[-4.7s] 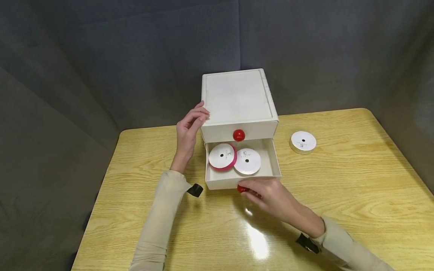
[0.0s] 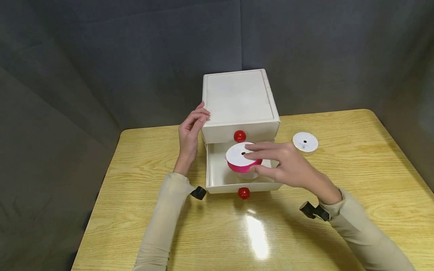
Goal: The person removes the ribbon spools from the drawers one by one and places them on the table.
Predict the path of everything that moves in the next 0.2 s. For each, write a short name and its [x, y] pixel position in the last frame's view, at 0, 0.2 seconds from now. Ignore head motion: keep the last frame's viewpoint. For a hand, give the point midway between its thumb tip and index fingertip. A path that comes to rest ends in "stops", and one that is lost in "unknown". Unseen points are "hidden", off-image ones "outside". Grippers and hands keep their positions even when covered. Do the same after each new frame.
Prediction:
pink-red ribbon spool: [244, 157] [252, 152]

